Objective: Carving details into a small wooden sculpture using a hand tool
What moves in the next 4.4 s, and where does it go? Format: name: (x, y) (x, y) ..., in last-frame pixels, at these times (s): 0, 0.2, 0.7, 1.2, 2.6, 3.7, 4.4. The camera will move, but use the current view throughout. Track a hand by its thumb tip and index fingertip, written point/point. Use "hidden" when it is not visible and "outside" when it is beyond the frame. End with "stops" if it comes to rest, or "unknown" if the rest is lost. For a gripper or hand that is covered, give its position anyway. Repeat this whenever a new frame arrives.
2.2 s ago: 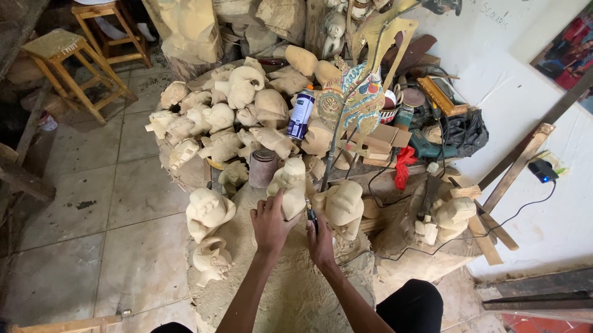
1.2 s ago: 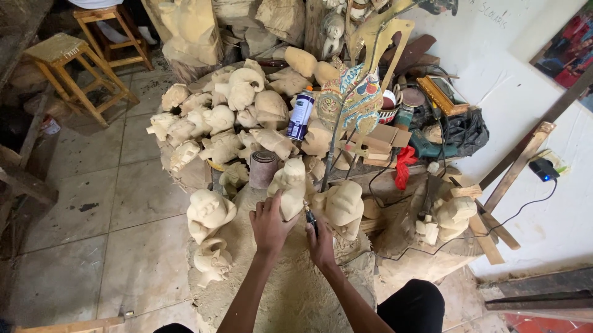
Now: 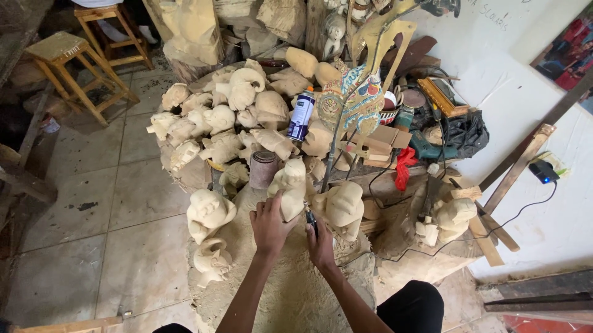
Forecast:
corded rotary carving tool: (311, 221) (313, 221) (314, 220) (317, 218) (312, 222) (313, 220) (318, 211)
right hand: (307, 224)/(306, 215) (308, 223)/(307, 215) (311, 224)/(314, 212) (315, 223)/(315, 209) (307, 221)/(306, 217) (309, 223)/(305, 215) (311, 210)/(306, 203)

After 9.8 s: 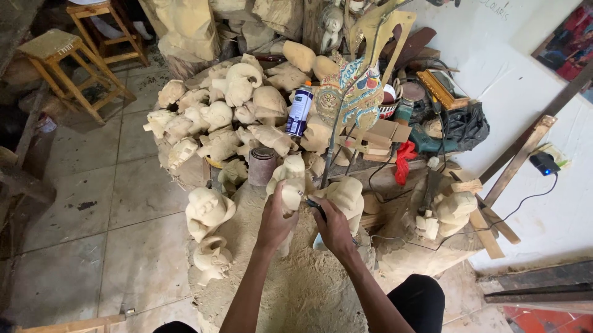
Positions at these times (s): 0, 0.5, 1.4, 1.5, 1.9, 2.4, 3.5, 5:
right hand: (313, 209)/(310, 198) (311, 210)/(307, 202) (308, 212)/(305, 206) (307, 213)/(305, 208) (312, 210)/(309, 202) (312, 213)/(310, 207) (313, 204)/(309, 197) (310, 198)/(305, 192)

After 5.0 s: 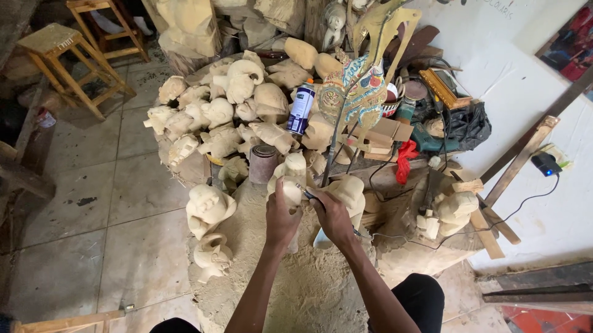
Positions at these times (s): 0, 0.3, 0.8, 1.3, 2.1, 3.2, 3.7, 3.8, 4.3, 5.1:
right hand: (310, 197)/(305, 191) (312, 197)/(307, 190) (313, 200)/(307, 193) (312, 203)/(310, 206) (310, 197)/(305, 190) (305, 199)/(302, 192) (306, 203)/(302, 197) (305, 206)/(301, 199) (309, 206)/(306, 200) (303, 200)/(299, 194)

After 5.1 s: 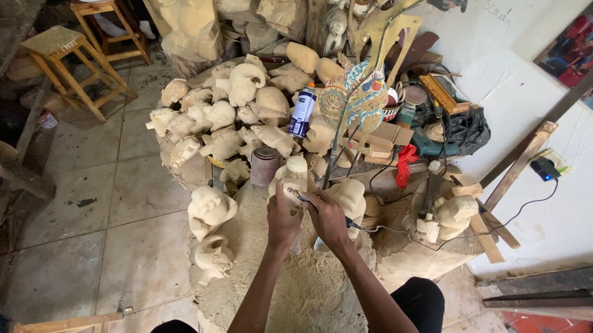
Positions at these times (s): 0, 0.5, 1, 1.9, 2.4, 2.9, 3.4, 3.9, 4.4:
right hand: (305, 202)/(301, 196) (308, 200)/(304, 193) (311, 203)/(308, 192) (316, 203)/(317, 201) (307, 205)/(304, 199) (305, 205)/(302, 201) (302, 208)/(299, 207) (304, 204)/(300, 200) (303, 208)/(301, 203)

